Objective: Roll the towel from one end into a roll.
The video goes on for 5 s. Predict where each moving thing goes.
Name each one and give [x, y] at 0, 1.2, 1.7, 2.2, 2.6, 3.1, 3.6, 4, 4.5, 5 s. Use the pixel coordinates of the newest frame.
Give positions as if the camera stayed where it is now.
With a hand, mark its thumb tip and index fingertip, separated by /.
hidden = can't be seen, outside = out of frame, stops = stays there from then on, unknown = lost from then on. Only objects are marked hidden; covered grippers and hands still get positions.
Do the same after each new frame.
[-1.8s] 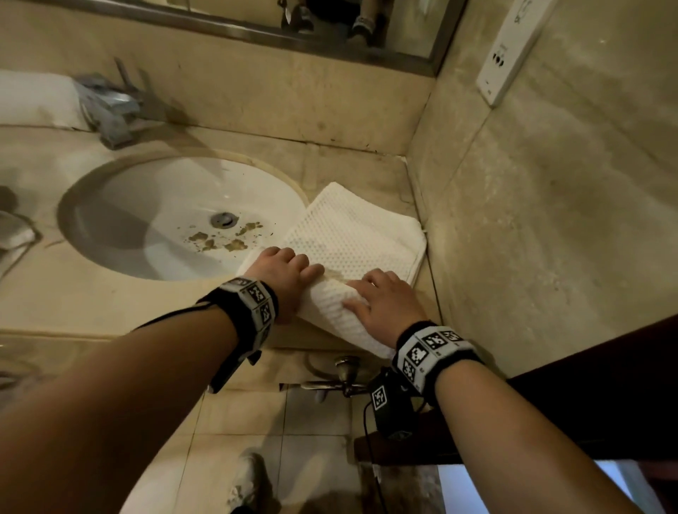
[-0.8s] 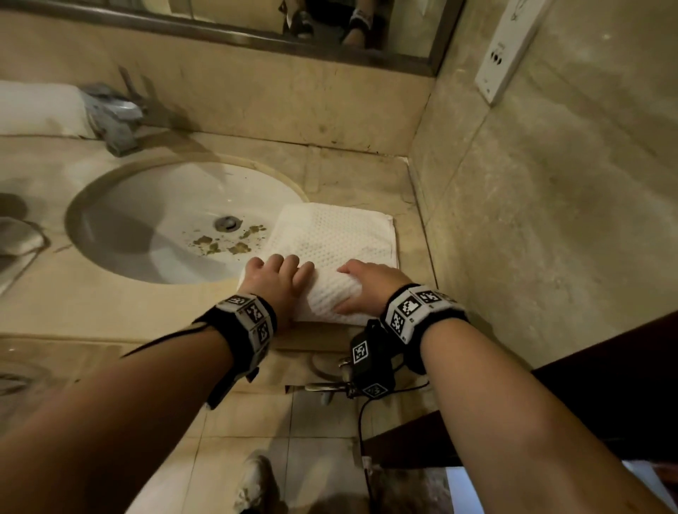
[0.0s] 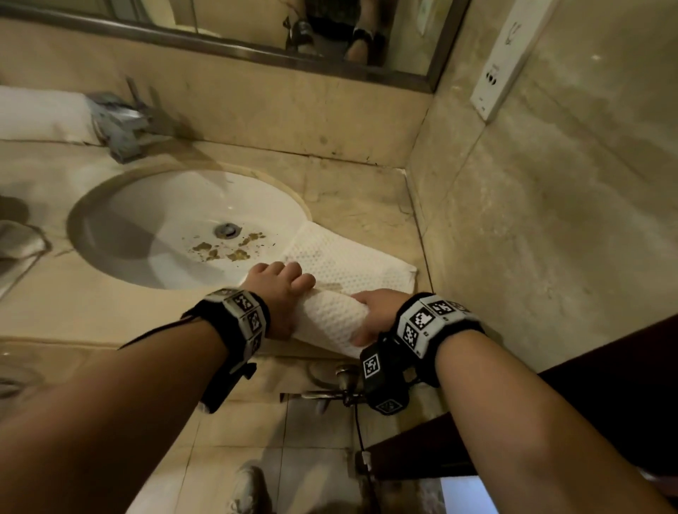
white textured towel: [337, 291] [335, 302] [329, 298] [331, 302] [324, 301] [330, 297] [325, 295] [322, 288] [323, 284] [263, 229]
left hand: [300, 325]/[315, 277] [301, 323]/[310, 294] [308, 315]/[310, 264] [303, 319]/[308, 279] [300, 311]/[321, 263] [305, 307]/[311, 274] [301, 312]/[327, 258] [286, 305]/[315, 247] [282, 300]/[314, 245] [205, 248]/[244, 185]
right hand: [352, 339]/[349, 300] [360, 351]/[340, 285] [341, 323]/[335, 267] [344, 337]/[335, 273] [331, 320]/[333, 271] [340, 297]/[347, 266] [339, 316]/[336, 265] [340, 301]/[348, 252] [350, 303]/[349, 250] [294, 253]/[290, 190]

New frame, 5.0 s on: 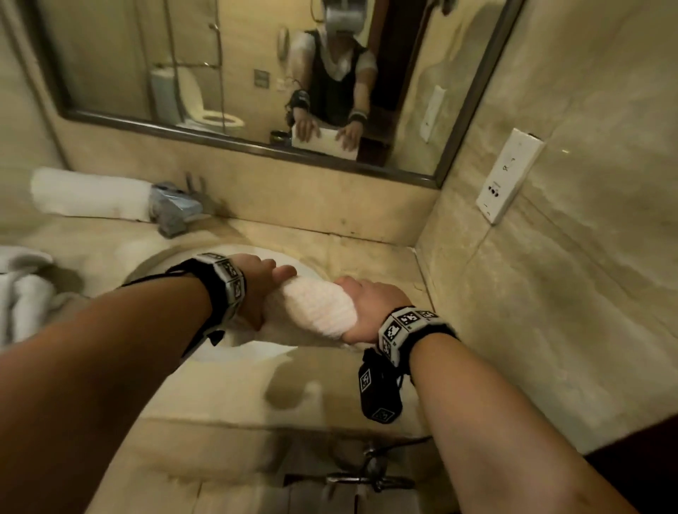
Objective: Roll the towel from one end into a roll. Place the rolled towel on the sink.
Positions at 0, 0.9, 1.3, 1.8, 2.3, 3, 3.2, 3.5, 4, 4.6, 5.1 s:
white textured towel: [308, 311] [73, 204] [83, 189] [103, 229] [99, 223] stops
white textured towel: [25, 295] [25, 295] [25, 295] [25, 295] [25, 295] [4, 316] outside [12, 299] [172, 288] [374, 332] [335, 361]
left hand: [261, 329]/[293, 272] outside/[14, 143] [5, 182]/[36, 136] [45, 213]/[71, 186] [44, 218]/[51, 180] outside outside outside [112, 269]/[105, 253] [356, 288]/[342, 277] [314, 306]/[306, 292]
right hand: [337, 334]/[333, 277] [83, 219]/[81, 163] [90, 192]/[84, 150] [104, 225]/[105, 192] [88, 220]/[98, 184] outside/[15, 253] outside/[29, 276] outside/[20, 273] [141, 286]/[179, 256] [393, 324]/[415, 310] [357, 291]/[372, 278]

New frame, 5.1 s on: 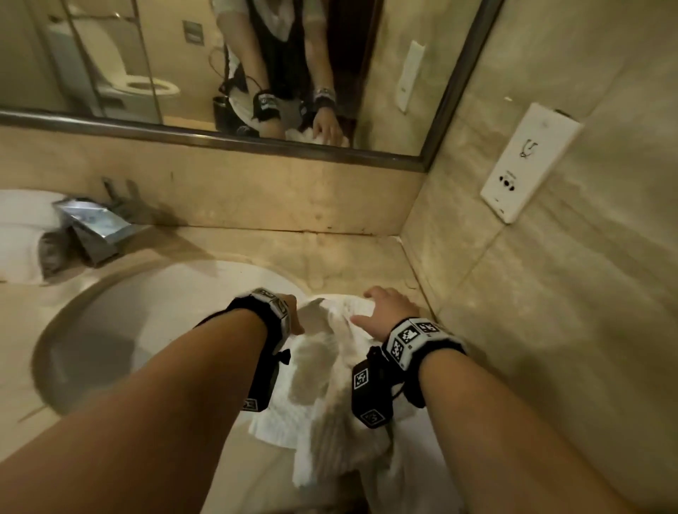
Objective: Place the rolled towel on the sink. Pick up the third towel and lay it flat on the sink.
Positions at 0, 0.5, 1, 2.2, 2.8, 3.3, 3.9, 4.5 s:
white textured towel: [331, 392] [337, 400] [347, 336] [351, 360] [338, 339] [322, 331] [329, 332] [343, 335]
left hand: [299, 335]/[286, 315] [281, 358]/[272, 345] [333, 198]/[330, 193] [343, 304]/[352, 297] [391, 183]/[361, 189] [343, 180]/[341, 172] [318, 249]/[316, 236] [272, 376]/[265, 359]
right hand: [352, 317]/[365, 295] [374, 302]/[373, 298] [453, 260]/[455, 243] [383, 246]/[374, 249] [486, 231]/[477, 233] [409, 266]/[429, 218] [391, 268]/[403, 240] [411, 358]/[416, 318]

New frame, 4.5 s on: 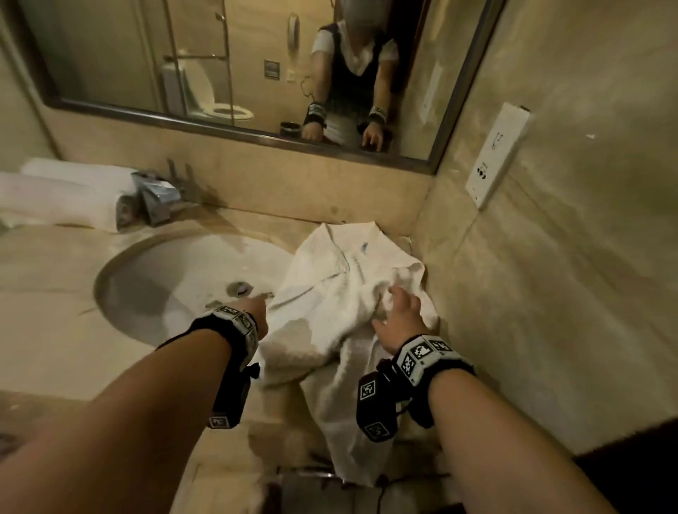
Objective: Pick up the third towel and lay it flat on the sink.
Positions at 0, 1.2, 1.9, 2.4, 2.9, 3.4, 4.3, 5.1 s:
white textured towel: [337, 313] [331, 355] [331, 358] [322, 377] [316, 365] [325, 332] [324, 300] [319, 306]
left hand: [258, 318]/[257, 307] [246, 328]/[214, 302] [221, 415]/[200, 397] [157, 420]/[144, 408] [200, 342]/[201, 339] [325, 267]/[310, 258] [275, 210]/[272, 197] [252, 221]/[251, 206]
right hand: [375, 318]/[388, 287] [402, 400]/[409, 376] [372, 417]/[389, 376] [318, 432]/[347, 396] [349, 338]/[373, 318] [366, 261]/[369, 259] [402, 227]/[411, 223] [342, 244]/[354, 236]

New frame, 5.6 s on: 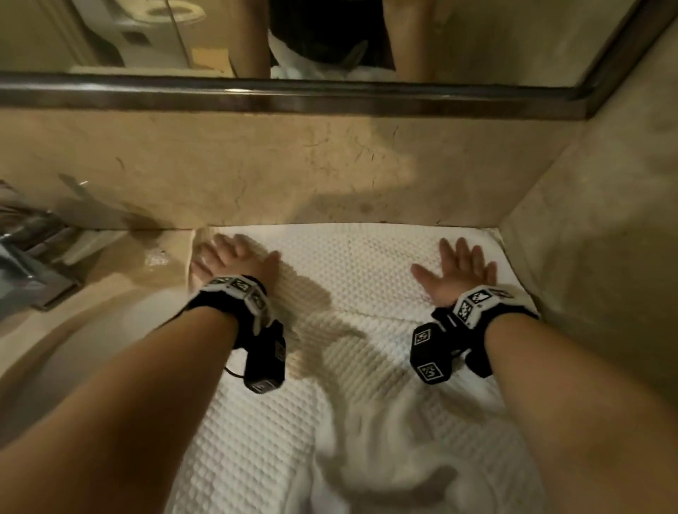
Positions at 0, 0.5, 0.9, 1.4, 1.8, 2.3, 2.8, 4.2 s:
white textured towel: [366, 397] [373, 399] [367, 416] outside outside outside outside outside
left hand: [275, 251]/[230, 232] [301, 262]/[228, 232] [290, 264]/[223, 231] [287, 391]/[210, 337] outside outside outside outside
right hand: [413, 266]/[443, 242] [417, 267]/[455, 237] [422, 265]/[463, 231] [498, 368]/[564, 288] outside outside outside outside

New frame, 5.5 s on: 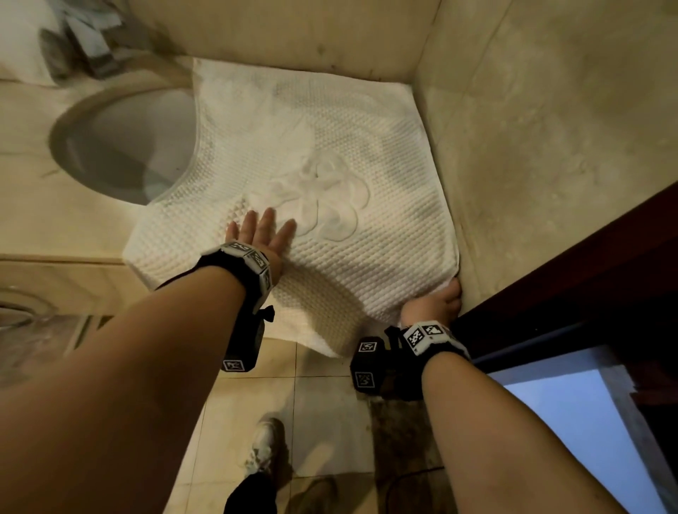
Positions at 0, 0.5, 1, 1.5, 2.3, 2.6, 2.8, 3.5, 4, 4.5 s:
white textured towel: [316, 207] [311, 203] [310, 202] [308, 197] [304, 202] [302, 200] [302, 202] [300, 205] [316, 178] [315, 157]
left hand: [279, 272]/[289, 223] [273, 273]/[267, 217] [199, 270]/[193, 216] [119, 263]/[122, 220] [173, 322]/[176, 316] [166, 348]/[161, 346] [156, 363]/[147, 359] [183, 193]/[172, 201] [332, 145]/[334, 125] [325, 106]/[319, 84]
right hand: [425, 296]/[452, 278] [381, 242]/[407, 223] [391, 236]/[420, 222] [293, 242]/[317, 213] [139, 266]/[115, 229] [142, 272]/[117, 230] [142, 272]/[117, 231] [382, 227]/[411, 207] [346, 137]/[355, 122] [348, 97]/[357, 87]

